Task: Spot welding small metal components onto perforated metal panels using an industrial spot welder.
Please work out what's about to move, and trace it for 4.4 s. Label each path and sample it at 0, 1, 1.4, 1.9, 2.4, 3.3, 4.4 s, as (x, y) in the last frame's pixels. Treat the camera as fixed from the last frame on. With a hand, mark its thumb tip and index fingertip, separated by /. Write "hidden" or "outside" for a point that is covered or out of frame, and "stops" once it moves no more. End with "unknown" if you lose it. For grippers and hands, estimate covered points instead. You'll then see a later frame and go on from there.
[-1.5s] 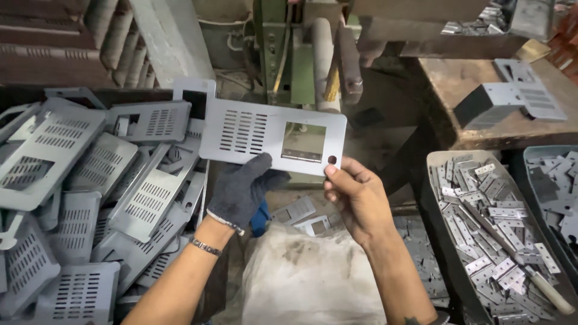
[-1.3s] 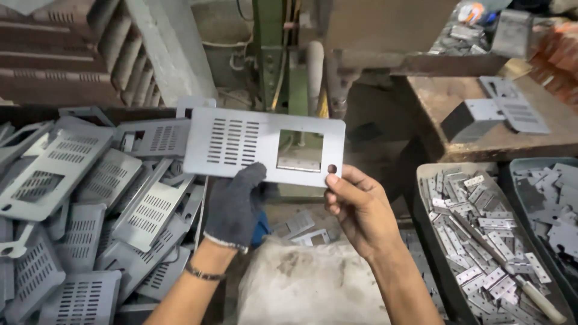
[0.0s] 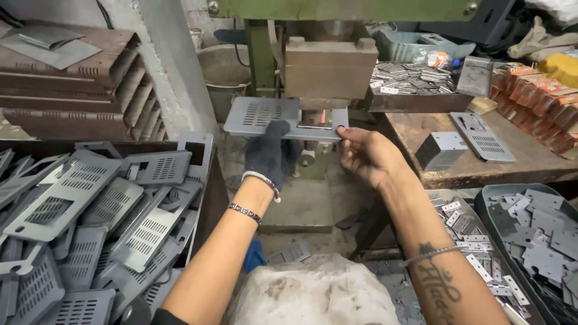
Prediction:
gray vented metal panel: (287, 119) (291, 119) (299, 121) (289, 119) (274, 121) (251, 203) (265, 211)
small metal hinge: (314, 125) (320, 128) (326, 129) (318, 128) (283, 171) (238, 227) (250, 234)
small square metal cover plate: (449, 141) (449, 141) (449, 141) (449, 141) (449, 141) (448, 138) (383, 158)
left hand: (284, 122)/(284, 123) (268, 127)/(266, 123) (275, 128)/(275, 125) (263, 126)/(264, 123) (249, 128)/(251, 123) (227, 194)/(234, 188) (243, 193)/(255, 189)
right hand: (344, 131)/(344, 131) (351, 131)/(350, 131) (359, 131)/(358, 133) (352, 132)/(352, 134) (340, 129)/(335, 132) (441, 147)/(474, 142) (392, 177)/(408, 159)

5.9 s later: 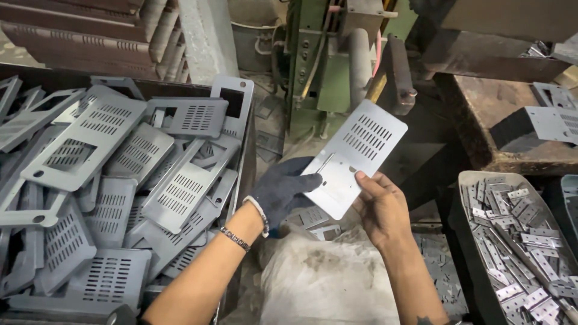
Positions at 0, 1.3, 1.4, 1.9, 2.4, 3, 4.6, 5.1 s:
gray vented metal panel: (354, 159) (378, 174) (406, 178) (428, 108) (426, 106) (420, 88) (418, 93) outside
small metal hinge: (323, 165) (346, 176) (373, 182) (399, 101) (395, 101) (396, 90) (394, 90) hidden
small square metal cover plate: (340, 182) (364, 194) (390, 200) (429, 117) (432, 114) (433, 98) (432, 97) (570, 222)
left hand: (319, 178)/(325, 166) (342, 193)/(345, 177) (370, 205)/(367, 183) (410, 120)/(403, 107) (405, 117)/(401, 104) (417, 128)/(393, 88) (420, 114)/(393, 82) (229, 141)/(206, 123)
right hand: (361, 175)/(361, 174) (386, 191)/(386, 188) (414, 199)/(410, 189) (452, 103)/(440, 97) (446, 96)/(432, 88) (440, 85)/(438, 86) (452, 78)/(448, 70) outside

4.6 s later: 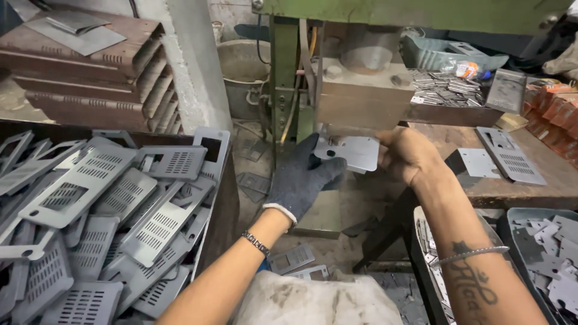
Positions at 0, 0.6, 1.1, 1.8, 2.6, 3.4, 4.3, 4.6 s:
gray vented metal panel: (349, 144) (508, 237) hidden hidden hidden hidden hidden hidden
small square metal cover plate: (355, 148) (507, 252) hidden hidden hidden hidden hidden hidden
gray vented metal panel: (163, 223) (163, 223) (157, 233) (141, 192) (254, 232) (246, 236) (255, 171) (248, 184)
small metal hinge: hidden hidden hidden (444, 276) (277, 203) (272, 212) (283, 184) (279, 196)
left hand: (340, 162)/(325, 137) (200, 186)/(183, 171) (200, 235)/(181, 188) (118, 187)/(129, 170) (251, 202)/(268, 204) (252, 204)/(271, 212) (249, 205)/(259, 191) (251, 200)/(252, 190)
right hand: (378, 131)/(376, 125) (526, 257)/(511, 244) unknown

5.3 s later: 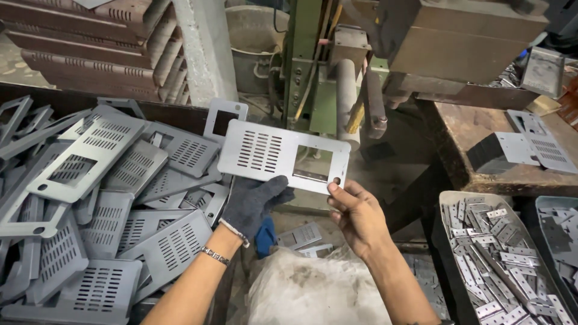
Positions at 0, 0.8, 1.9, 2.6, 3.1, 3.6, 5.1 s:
gray vented metal panel: (284, 157) (283, 153) (353, 93) (357, 94) (368, 99) (368, 99) (242, 147)
small metal hinge: (311, 175) (311, 174) (376, 110) (383, 118) (391, 117) (390, 117) (225, 171)
left hand: (282, 180)/(279, 164) (277, 174)/(278, 153) (342, 96)/(337, 96) (323, 90)/(324, 98) (324, 85)/(321, 93) (326, 87)/(328, 90) (224, 125)/(228, 123)
right hand: (332, 185)/(333, 188) (343, 187)/(338, 186) (410, 126)/(413, 128) (414, 127)/(417, 132) (422, 132)/(424, 137) (428, 135)/(426, 138) (494, 156)/(545, 157)

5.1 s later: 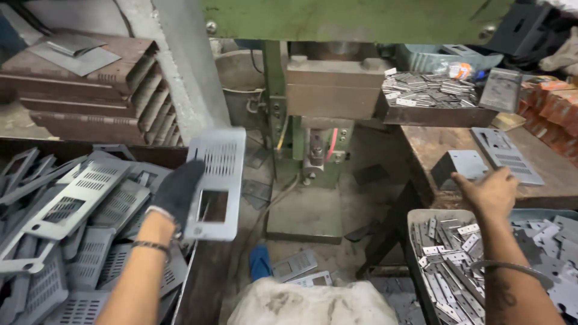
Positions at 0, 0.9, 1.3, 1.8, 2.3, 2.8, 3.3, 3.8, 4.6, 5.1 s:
gray vented metal panel: (215, 183) (267, 209) (279, 215) (290, 226) (311, 211) (312, 212) (309, 213) (309, 214) (310, 215) (336, 219)
small metal hinge: (200, 206) (253, 231) (265, 236) (273, 243) (289, 220) (289, 219) (285, 222) (284, 222) (285, 223) (313, 226)
small square metal cover plate: (468, 163) (275, 236) (280, 238) (294, 249) (307, 232) (304, 234) (301, 237) (298, 237) (299, 237) (330, 241)
left hand: (196, 165)/(202, 163) (247, 191)/(261, 187) (259, 198)/(276, 194) (270, 202)/(292, 198) (285, 235)/(299, 220) (283, 234)/(285, 215) (279, 240)/(284, 220) (278, 239)/(286, 220) (278, 239)/(287, 222) (307, 245)/(315, 226)
right hand: (456, 175)/(504, 173) (289, 260)/(298, 217) (290, 264)/(293, 221) (311, 227)/(314, 222) (327, 220)/(328, 215) (326, 223)/(328, 219) (322, 227)/(326, 220) (319, 228)/(325, 221) (320, 231)/(328, 225) (352, 232)/(357, 227)

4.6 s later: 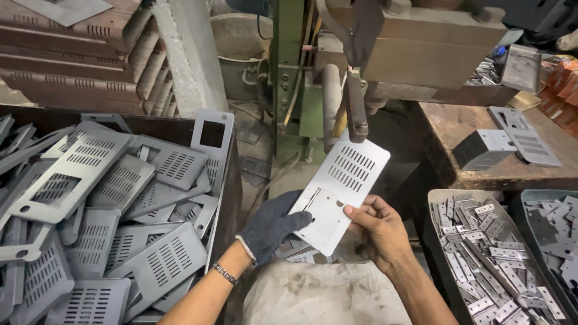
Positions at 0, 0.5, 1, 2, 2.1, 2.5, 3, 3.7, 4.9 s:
gray vented metal panel: (340, 191) (371, 196) (392, 195) (390, 192) (392, 191) (408, 179) (406, 160) (377, 127) (372, 120)
small metal hinge: (312, 200) (344, 203) (363, 209) (363, 207) (364, 207) (376, 197) (379, 169) (352, 128) (351, 122)
small square metal cover plate: (328, 214) (364, 219) (385, 222) (386, 219) (387, 219) (401, 209) (406, 181) (381, 135) (379, 128)
left hand: (309, 216)/(314, 199) (345, 223)/(348, 203) (363, 232)/(370, 215) (364, 233)/(368, 215) (366, 231)/(369, 215) (377, 224)/(384, 206) (384, 195)/(389, 179) (361, 146)/(363, 134) (373, 157)/(355, 120)
right hand: (349, 208)/(355, 202) (385, 210)/(389, 205) (408, 209)/(407, 198) (409, 206)/(409, 196) (410, 204)/(410, 195) (426, 197)/(425, 184) (428, 163)/(426, 155) (391, 114)/(390, 107) (393, 100)/(395, 103)

